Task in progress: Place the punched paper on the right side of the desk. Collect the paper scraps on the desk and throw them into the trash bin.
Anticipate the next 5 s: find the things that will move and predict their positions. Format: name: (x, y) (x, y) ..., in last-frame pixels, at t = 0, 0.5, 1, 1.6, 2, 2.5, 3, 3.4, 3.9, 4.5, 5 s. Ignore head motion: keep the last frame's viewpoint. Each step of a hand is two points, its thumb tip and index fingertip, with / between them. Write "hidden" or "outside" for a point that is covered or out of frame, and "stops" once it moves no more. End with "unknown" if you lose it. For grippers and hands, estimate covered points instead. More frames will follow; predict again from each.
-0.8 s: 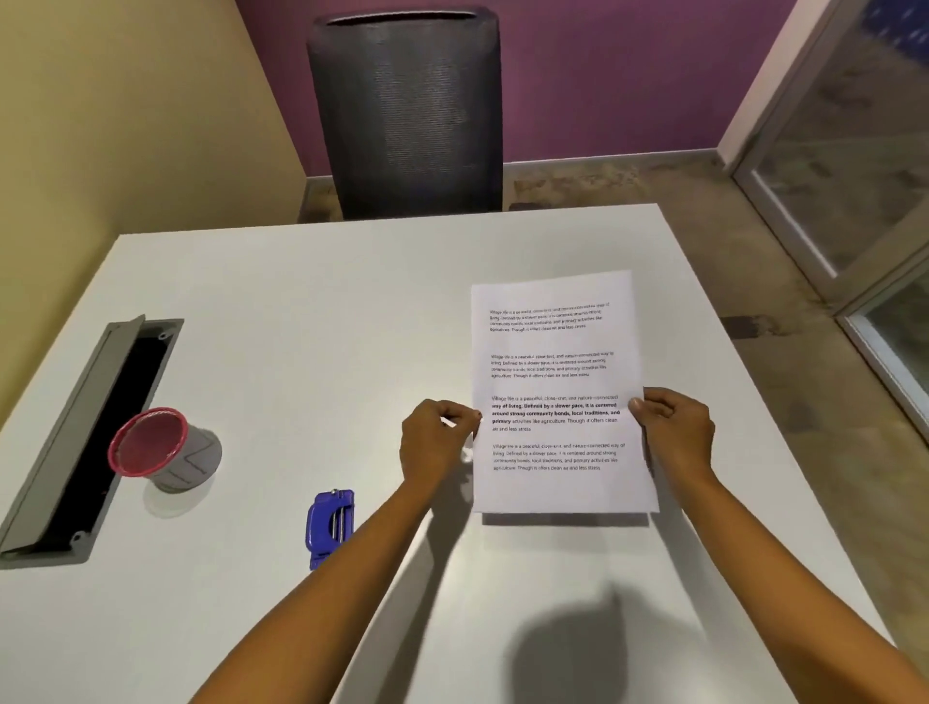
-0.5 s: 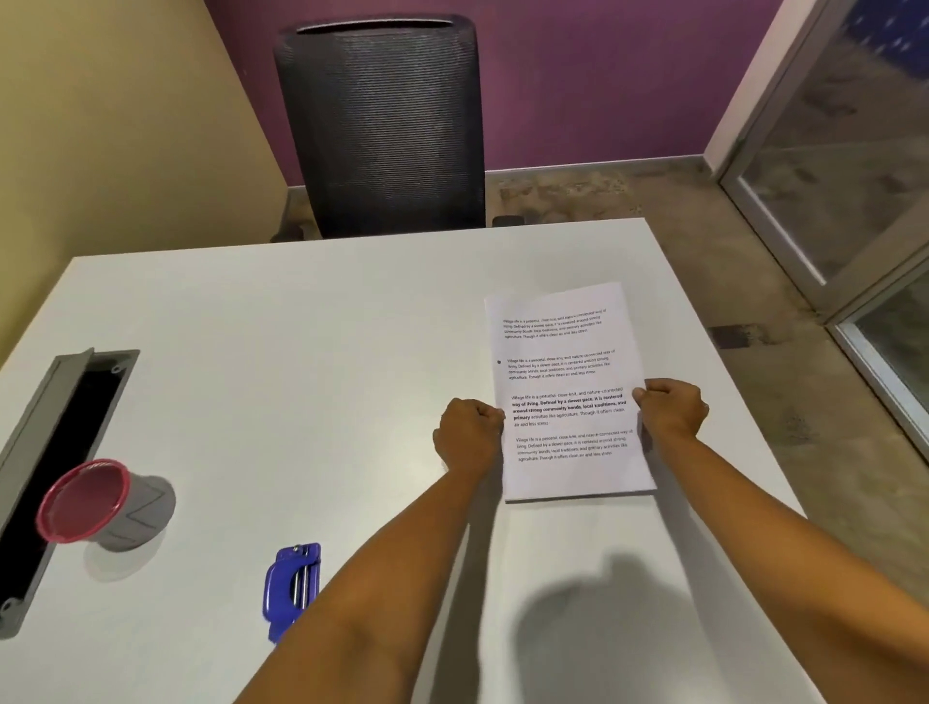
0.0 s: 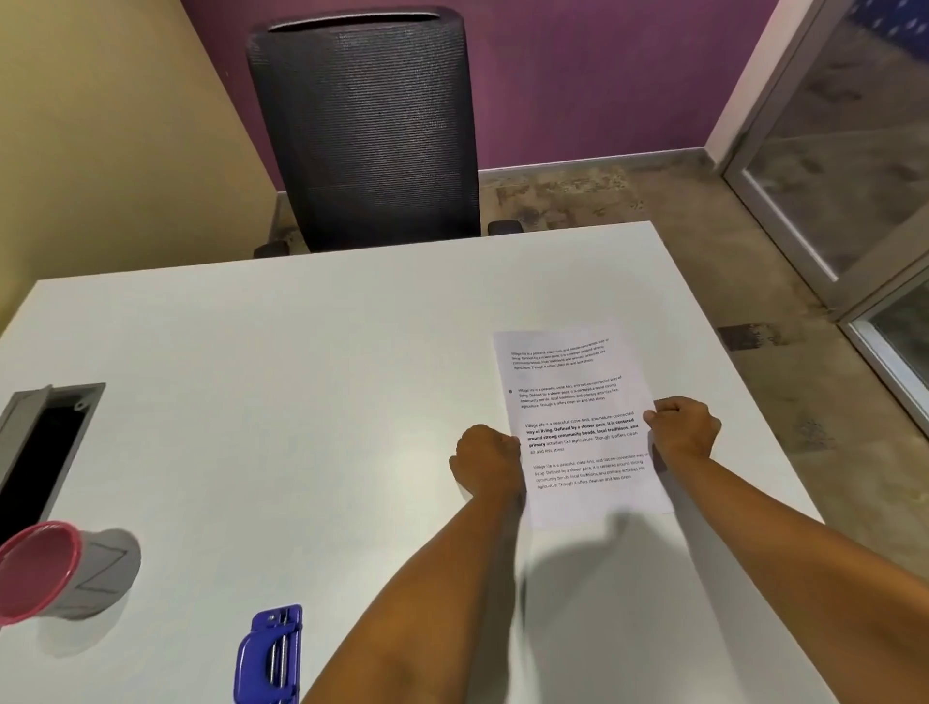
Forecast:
blue hole punch: (269, 659) (269, 659) (269, 659) (269, 659) (269, 659) (270, 665) outside outside outside outside outside
left hand: (502, 455)/(501, 457) (549, 489)/(523, 445) (547, 504)/(515, 446) (433, 589)/(415, 535) outside/(214, 670) (242, 677)/(237, 671) outside outside outside outside outside
right hand: (652, 417)/(653, 410) (641, 450)/(656, 426) (625, 485)/(660, 459) (563, 581)/(587, 530) (484, 701)/(505, 631) outside/(504, 641) outside/(505, 640) outside/(504, 641) outside/(504, 643) outside/(443, 646) outside/(274, 703)

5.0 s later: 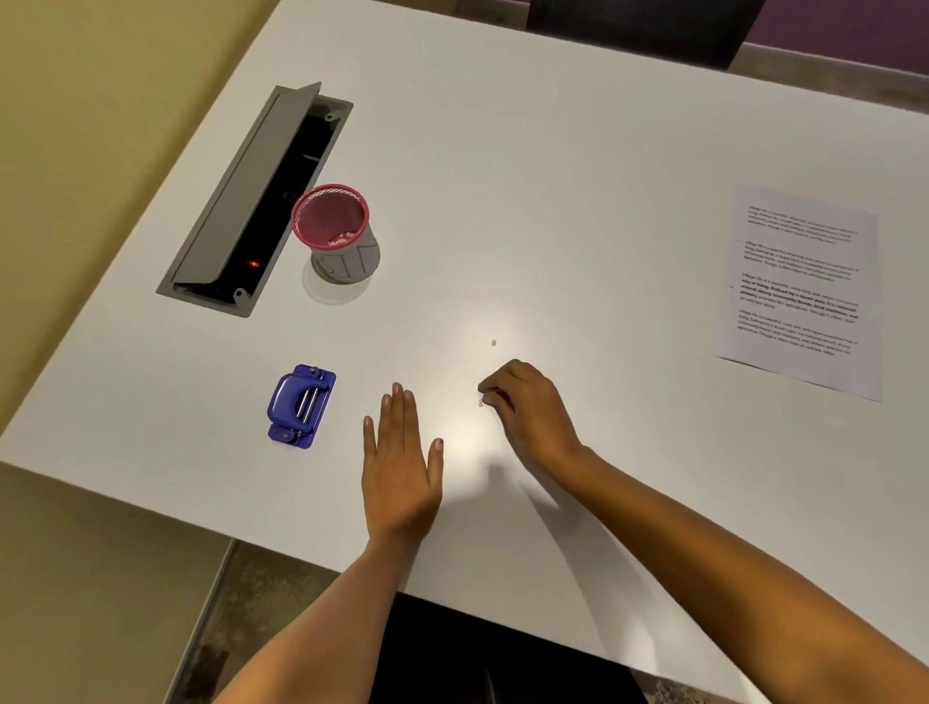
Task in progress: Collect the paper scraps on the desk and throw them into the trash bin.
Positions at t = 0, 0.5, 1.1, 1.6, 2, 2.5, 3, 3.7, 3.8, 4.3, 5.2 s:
right hand: (492, 393)/(486, 393) (506, 394)/(492, 400) (498, 407)/(488, 401) (489, 402)/(485, 409) (488, 397)/(489, 408) (506, 366)/(501, 361) (496, 344)/(495, 338) (522, 328)/(517, 323) (519, 328)/(515, 321) (417, 224)/(402, 226) (352, 189)/(336, 187)

